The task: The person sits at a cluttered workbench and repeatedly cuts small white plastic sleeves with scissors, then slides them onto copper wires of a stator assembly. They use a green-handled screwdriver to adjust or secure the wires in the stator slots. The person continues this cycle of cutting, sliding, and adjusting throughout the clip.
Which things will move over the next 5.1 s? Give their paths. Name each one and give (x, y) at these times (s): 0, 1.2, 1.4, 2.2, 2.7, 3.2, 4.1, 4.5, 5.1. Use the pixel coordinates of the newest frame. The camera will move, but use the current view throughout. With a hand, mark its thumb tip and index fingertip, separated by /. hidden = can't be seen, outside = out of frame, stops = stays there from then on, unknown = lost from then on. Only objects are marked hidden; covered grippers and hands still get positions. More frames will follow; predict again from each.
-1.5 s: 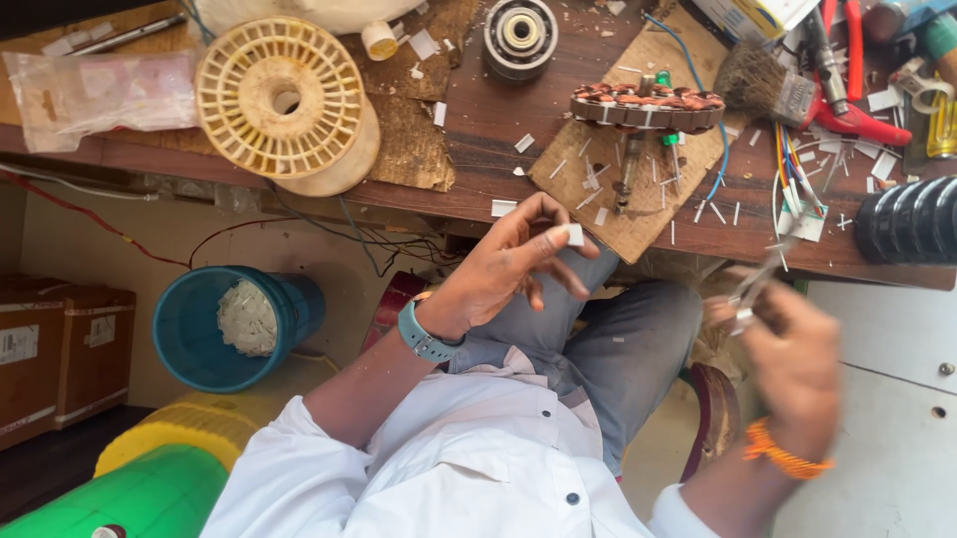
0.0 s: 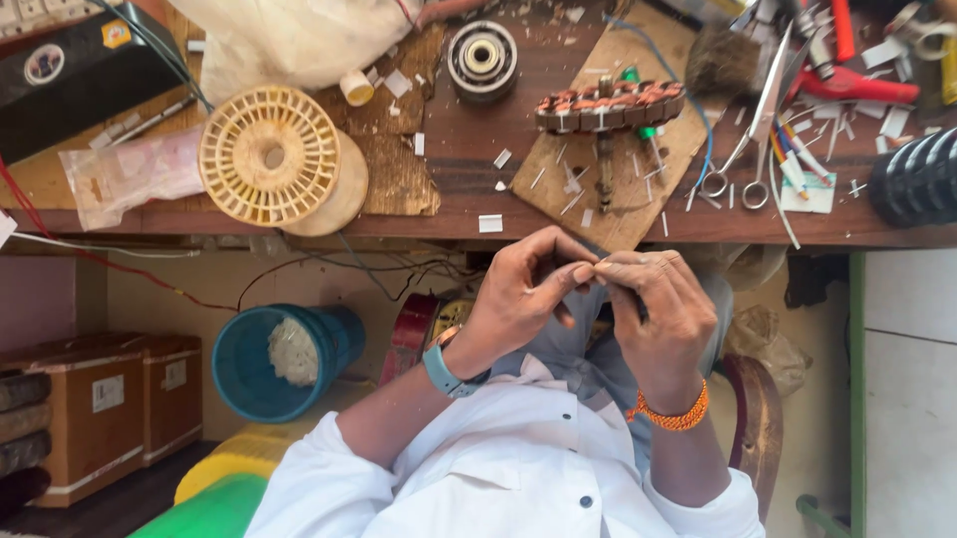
small white insulation piece: (594, 271) (610, 256) (594, 248) (583, 282) (575, 258) (584, 243) (577, 295) (639, 217) (649, 133)
left hand: (586, 269)/(591, 265) (604, 267)/(610, 244) (572, 264)/(588, 248) (573, 281)/(574, 276) (565, 266)/(559, 255) (573, 254)/(579, 242) (568, 315)/(559, 297) (597, 281)/(610, 204) (620, 148)/(633, 75)
right hand: (606, 271)/(608, 266) (624, 255)/(628, 249) (604, 259)/(605, 245) (587, 288)/(598, 277) (582, 267)/(590, 248) (597, 241)/(595, 233) (590, 303)/(588, 303) (644, 221)/(656, 216) (656, 137)/(663, 135)

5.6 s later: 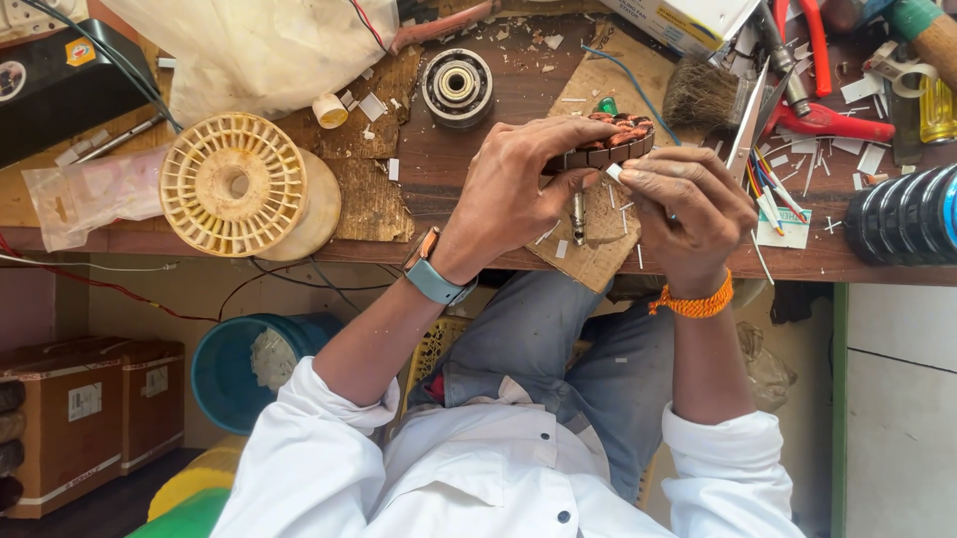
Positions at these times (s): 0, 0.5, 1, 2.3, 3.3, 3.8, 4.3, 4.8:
copper-wound stator with shaft: (595, 146) (598, 144) (602, 142) (600, 175) (600, 167) stops
left hand: (594, 181)/(613, 122) (592, 175)/(615, 120) (603, 171)/(625, 119) (613, 198)/(603, 137) (632, 209)/(610, 160) (631, 198)/(607, 156) (600, 219)/(609, 141) (598, 226)/(611, 155)
right hand: (621, 174)/(631, 170) (625, 177)/(627, 171) (627, 171)/(629, 166) (612, 192)/(631, 146) (621, 203)/(644, 172) (622, 191)/(643, 165) (751, 246)/(749, 235) (723, 223)/(726, 217)

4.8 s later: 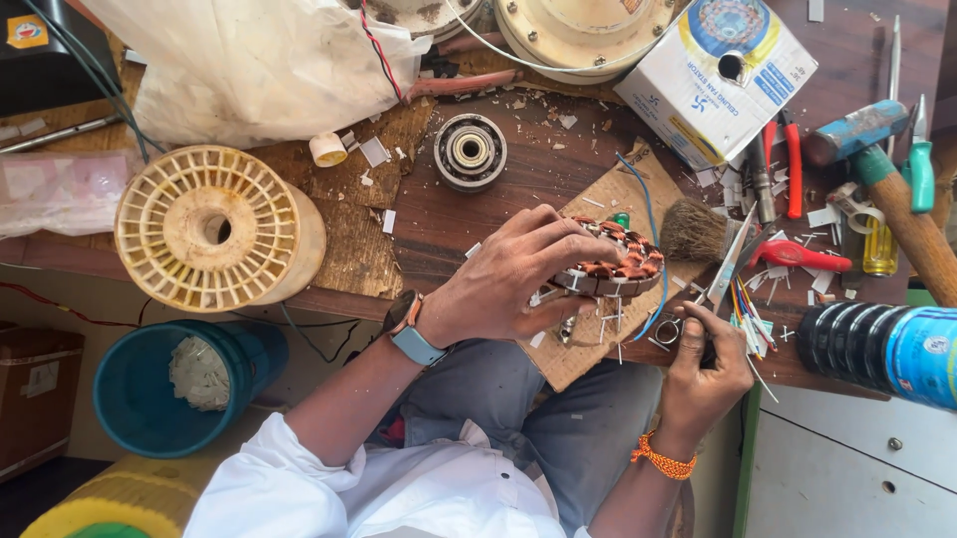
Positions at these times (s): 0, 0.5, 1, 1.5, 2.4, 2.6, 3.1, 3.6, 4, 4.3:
green-handled screwdriver: (621, 220) (621, 220) (621, 220) (621, 220) (717, 355) (709, 352) (681, 352) (689, 353) (749, 383) (785, 346)
left hand: (587, 311)/(613, 251) (586, 325)/(615, 270) (574, 324)/(606, 268) (580, 307)/(613, 248) (623, 288)/(616, 243) (625, 289)/(620, 242) (622, 288)/(634, 248) (630, 288)/(648, 246) (630, 294)/(651, 233) (617, 294)/(629, 250)
right hand: (692, 313)/(693, 306) (690, 322)/(692, 315) (686, 325)/(686, 317) (616, 275)/(660, 204) (687, 341)/(728, 319) (682, 336)/(721, 318) (654, 338)/(672, 306) (659, 338)/(669, 305) (705, 344)/(732, 328) (742, 323)/(775, 296)

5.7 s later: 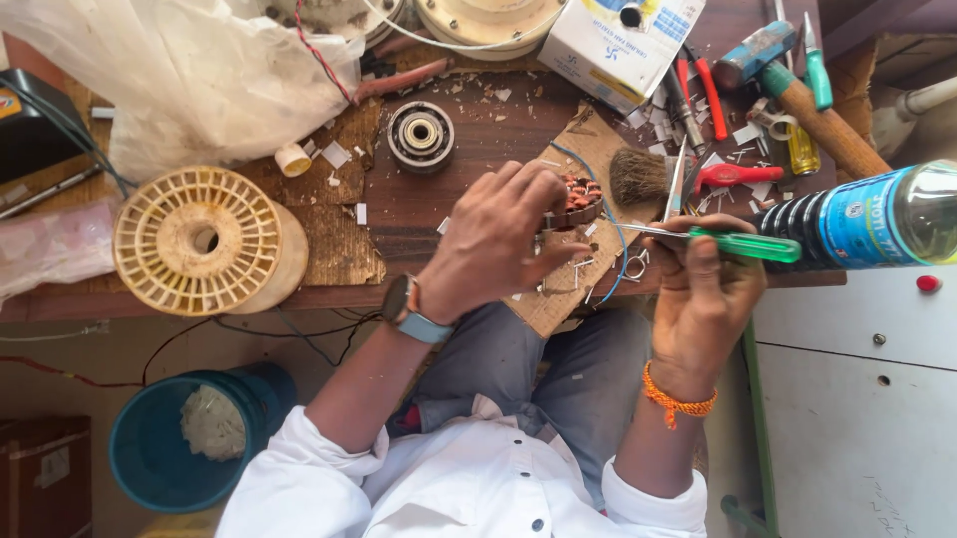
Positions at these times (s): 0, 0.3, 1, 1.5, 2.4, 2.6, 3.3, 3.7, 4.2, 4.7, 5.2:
copper-wound stator with shaft: (556, 203) (546, 199) (538, 200) (536, 201) (528, 203) (525, 198) (491, 201) (477, 218) (743, 219) (596, 193) (564, 194)
green-handled screwdriver: (725, 242) (706, 263) (509, 200) stops
brown cardboard sheet: (576, 232) (576, 232) (576, 232) (576, 232) (576, 232) (576, 232) (576, 232) (576, 232) (574, 216) (533, 217) (530, 215)
small white insulation piece: hidden hidden (451, 297) (451, 297) (451, 297) (451, 297) (454, 290) (440, 294) (445, 272) (451, 249) (456, 226)
left hand: (581, 253)/(565, 196) (549, 225)/(565, 179) (536, 232)/(553, 188) (537, 239)/(546, 189) (538, 238)/(551, 189) (534, 241)/(539, 178) (450, 299)/(457, 281) (457, 292)/(446, 281) (542, 217)/(561, 199) (500, 218)/(496, 207) (469, 230)/(460, 226)
right hand: (705, 236)/(704, 220) (682, 255)/(677, 238) (685, 231)/(685, 226) (634, 176)/(620, 156) (559, 223)/(551, 224) (586, 247)/(572, 233) (627, 279)/(616, 275) (507, 224)/(497, 187) (745, 240)/(796, 243) (599, 192)/(632, 179) (635, 240)/(649, 227)

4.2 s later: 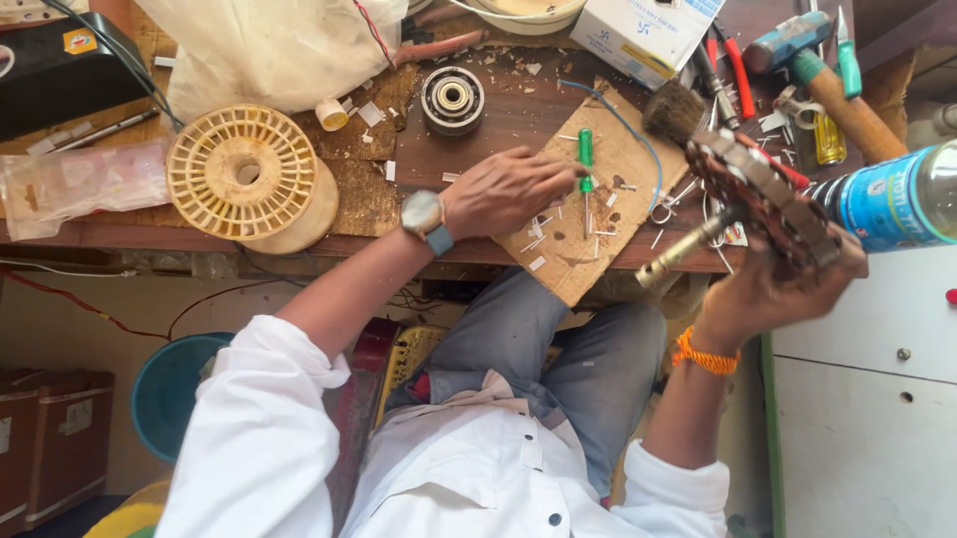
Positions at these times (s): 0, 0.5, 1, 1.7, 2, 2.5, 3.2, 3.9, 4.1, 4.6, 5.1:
steel scissors: (691, 202) (691, 202) (691, 202) (710, 176) (748, 143) (542, 300) (580, 355) (567, 370) (577, 369) (578, 372) (720, 322)
copper-wound stator with shaft: (760, 202) (615, 171) (580, 162) stops
brown cardboard sheet: (591, 191) (551, 187) stops
small white insulation piece: (462, 239) (469, 218) (476, 196) (506, 319) (513, 327) (526, 228) (591, 266) (559, 296) (564, 302) (560, 305) (570, 314)
left hand: (560, 196)/(580, 179) (518, 193)/(515, 182) (488, 201)/(480, 197) (510, 331)/(516, 303) (513, 334)/(513, 318) (530, 223)/(536, 228) (579, 261)/(588, 255) (560, 289)/(554, 289) (564, 297)/(559, 298) (560, 300)/(554, 302) (567, 324)/(597, 294)
right hand: (760, 223)/(812, 228) (617, 173)/(651, 160) (649, 214)/(664, 204) (685, 188)/(735, 166) (729, 171)/(775, 131) (539, 315)/(574, 304) (555, 371)/(554, 339) (551, 460)/(524, 399) (574, 463)/(538, 405) (579, 460)/(560, 428) (649, 377)/(632, 325)

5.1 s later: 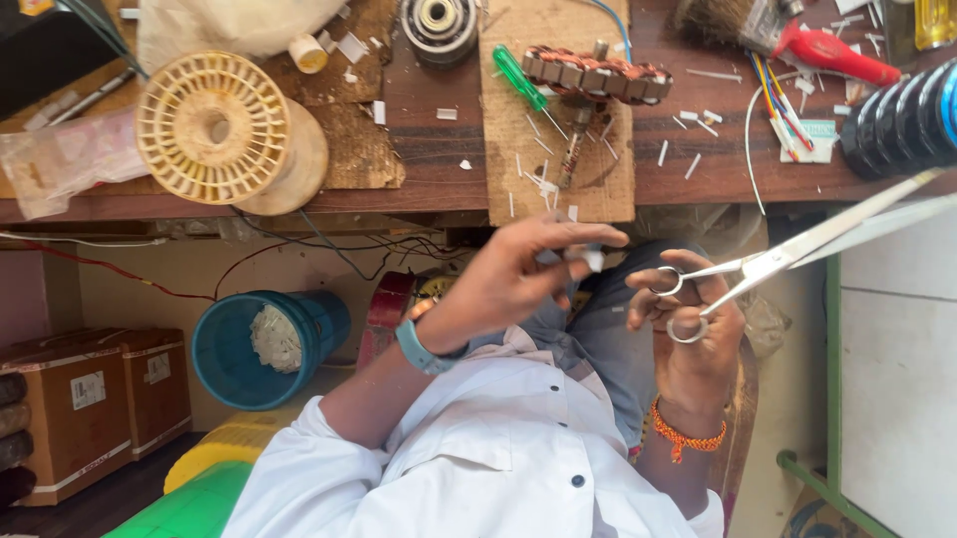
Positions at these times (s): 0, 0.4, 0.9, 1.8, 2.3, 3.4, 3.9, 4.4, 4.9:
steel scissors: (770, 262) (700, 264) (708, 287) (622, 251) (589, 287) (592, 277) (591, 286) (733, 226) (740, 244)
small white insulation piece: (592, 259) (597, 271) (602, 284) (581, 206) (577, 204) (580, 202) (576, 203) (600, 221) (626, 267)
left hand: (589, 270)/(622, 234) (572, 305)/(653, 273) (607, 292)/(610, 280) (581, 199)/(584, 183) (573, 190)/(577, 182) (574, 188)/(578, 182) (574, 190)/(576, 188) (586, 207)/(588, 205) (619, 265)/(633, 255)
right hand: (685, 325)/(668, 266) (606, 307)/(611, 282) (612, 301)/(629, 280) (582, 299)/(579, 272) (576, 373)/(546, 308) (573, 363)/(551, 300) (570, 355)/(567, 331) (640, 280)/(637, 226) (640, 260)/(653, 243)

